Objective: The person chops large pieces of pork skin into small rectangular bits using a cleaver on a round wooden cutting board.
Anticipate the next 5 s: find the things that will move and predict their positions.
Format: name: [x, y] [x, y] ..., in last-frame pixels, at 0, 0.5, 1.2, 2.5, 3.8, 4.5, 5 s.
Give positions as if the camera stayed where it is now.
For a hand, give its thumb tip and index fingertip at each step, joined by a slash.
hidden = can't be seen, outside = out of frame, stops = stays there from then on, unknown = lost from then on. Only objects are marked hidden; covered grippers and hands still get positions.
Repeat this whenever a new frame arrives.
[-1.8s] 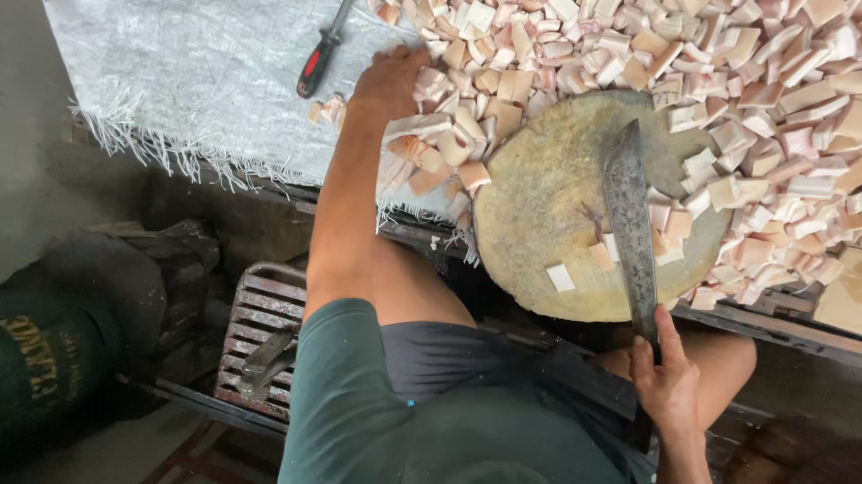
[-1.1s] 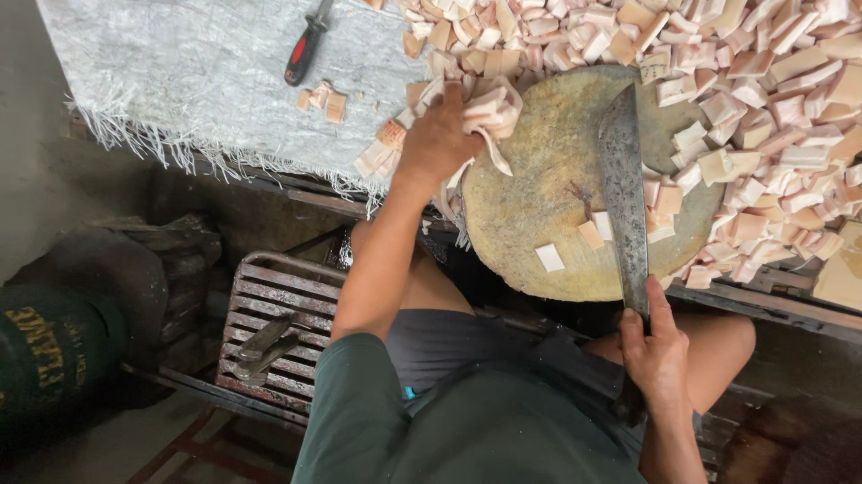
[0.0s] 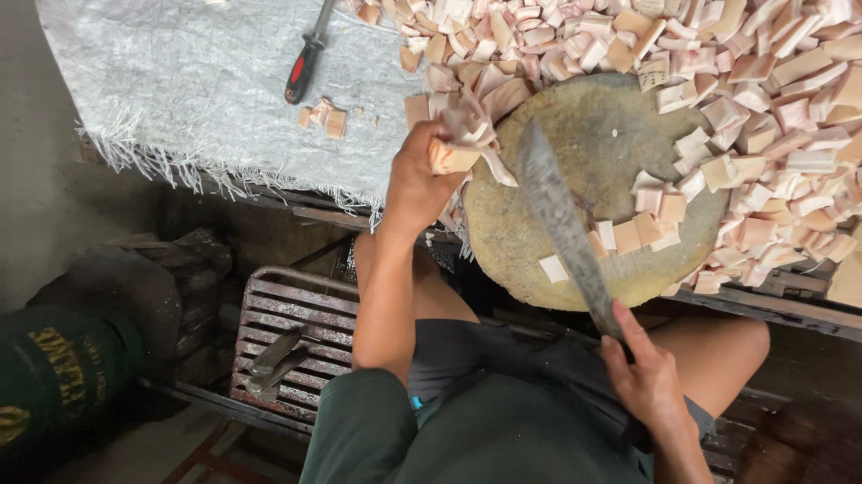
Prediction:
long steel cleaver: [568, 235] [681, 180] [689, 239] [704, 299] [647, 297] [595, 339] [727, 218]
pale pork skin strip: hidden hidden [559, 158] [596, 296] [568, 303] [578, 301] hidden
long white pork skin strip: hidden hidden [535, 258] [535, 258] [535, 258] [535, 258] [557, 269]
wide pork skin strip with red stamp: [454, 155] [491, 134] hidden hidden hidden hidden hidden
ragged white pork skin strip: [496, 165] [513, 197] stops
left hand: [469, 171]/[449, 133] [488, 164]/[465, 90] [562, 196]/[538, 153] [578, 310]/[577, 285] [561, 312]/[556, 291] [502, 221]/[493, 186] [534, 245]/[534, 224]
right hand: [609, 344]/[621, 305] [696, 288]/[715, 249] [684, 355]/[710, 315] [690, 441]/[728, 419] [680, 445]/[704, 415] [670, 446]/[673, 408] [746, 346]/[763, 304]

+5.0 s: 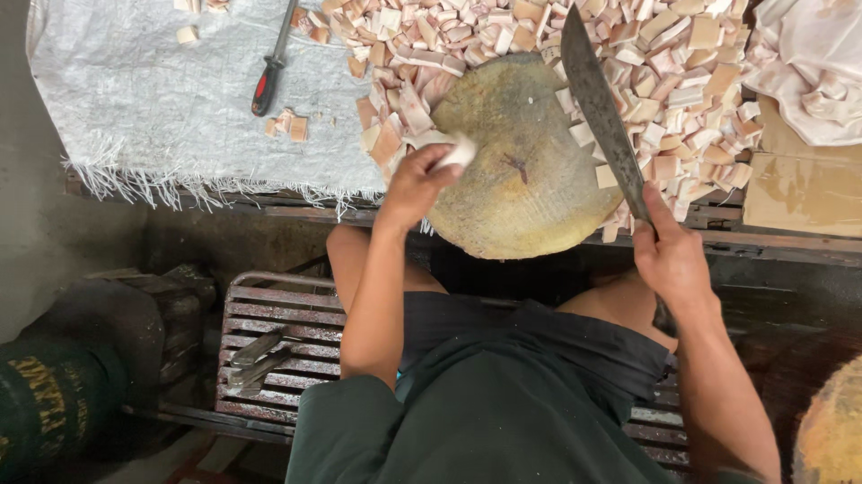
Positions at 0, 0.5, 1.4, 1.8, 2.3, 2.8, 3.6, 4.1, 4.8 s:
long steel cleaver: [605, 121] [584, 178] [557, 201] [537, 206] [522, 214] [524, 229] [611, 161] [571, 187] [604, 183]
long white pork skin strip: [451, 155] [536, 205] [526, 206] [520, 205] [503, 212] [511, 200] hidden hidden hidden
pinkish pork skin strip: [412, 108] [412, 108] [412, 108] [412, 108] [412, 108] [407, 102] [466, 148] [510, 207] [536, 222]
left hand: [458, 172]/[458, 157] [505, 227]/[506, 204] [506, 221]/[504, 196] [508, 218]/[503, 192] [495, 224]/[490, 208] [426, 137]/[408, 115] [467, 168]/[471, 149] [499, 210]/[495, 198] [494, 250]/[504, 222]
right hand: [643, 226]/[649, 188] [620, 290]/[634, 251] [605, 307]/[611, 263] [589, 307]/[591, 263] [584, 317]/[581, 273] [596, 312]/[588, 273] [625, 277]/[644, 240] [605, 289]/[616, 249] [625, 310]/[638, 270]

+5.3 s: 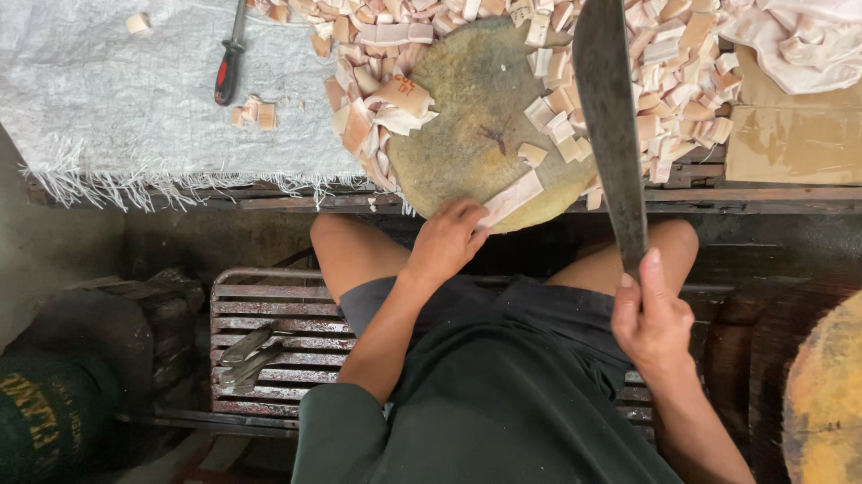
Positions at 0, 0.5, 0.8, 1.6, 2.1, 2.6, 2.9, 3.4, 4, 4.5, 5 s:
long steel cleaver: [616, 148] [601, 148] [543, 162] [502, 194] [516, 197] [559, 147] [562, 164] [529, 179] [530, 181] [525, 185] [508, 183]
pinkish pork skin strip: [508, 200] [503, 200] [495, 196] [488, 204] hidden hidden hidden hidden hidden hidden hidden
wide pork skin strip with red stamp: [403, 95] [403, 95] [403, 95] [403, 95] [400, 99] [436, 113] [505, 165] [506, 187] [506, 187] [496, 195] [489, 191]
left hand: [483, 234]/[484, 215] [486, 222]/[482, 203] [486, 220]/[482, 199] [489, 220]/[481, 200] [381, 115]/[392, 78] [445, 94]/[434, 77] [505, 199]/[497, 148] [498, 209]/[495, 187] [495, 208]/[492, 186] [474, 226]/[471, 196] [477, 215]/[473, 195]
right hand: [623, 279]/[641, 244] [607, 285]/[627, 246] [594, 283]/[599, 241] [566, 292]/[563, 249] [582, 283]/[578, 245] [598, 257]/[608, 219] [598, 274]/[611, 232] [585, 281]/[587, 242] [590, 282]/[595, 244] [584, 282]/[585, 245] [572, 277]/[570, 238]

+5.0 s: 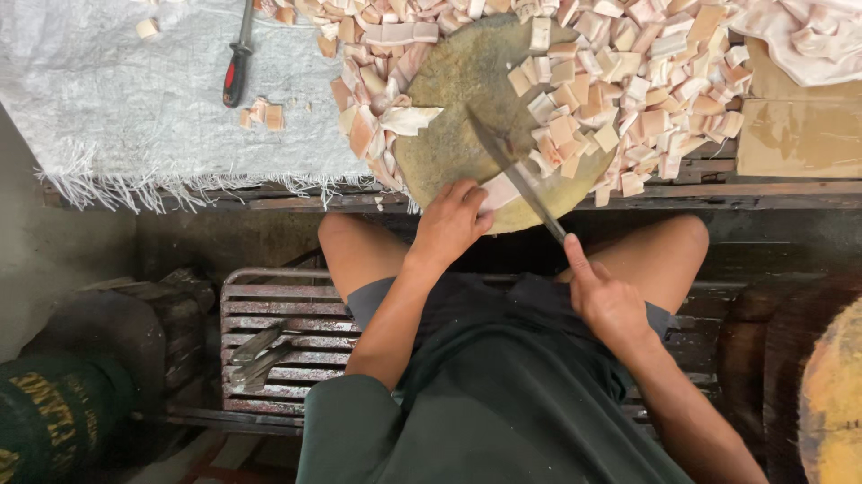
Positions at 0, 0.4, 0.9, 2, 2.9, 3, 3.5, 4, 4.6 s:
long steel cleaver: [519, 181] [562, 139] [542, 158] [542, 150] [549, 176] [576, 153] [561, 150] [546, 167] [553, 146]
ragged white pork skin strip: [409, 120] [409, 120] [409, 120] [450, 134] [506, 189] [505, 194] [497, 191] [491, 194] [489, 189]
left hand: [488, 214]/[483, 194] [491, 212]/[482, 198] [495, 217]/[478, 198] [428, 156]/[425, 123] [493, 212]/[489, 192] [495, 208]/[489, 188] [503, 206]/[489, 182] [485, 212]/[476, 192] [490, 210]/[477, 197]
right hand: [583, 276]/[581, 236] [588, 273]/[601, 236] [585, 280]/[595, 245] [605, 239]/[600, 202] [603, 284]/[609, 243] [616, 286]/[629, 246] [607, 274]/[617, 238] [600, 288]/[605, 250] [593, 283]/[605, 249]

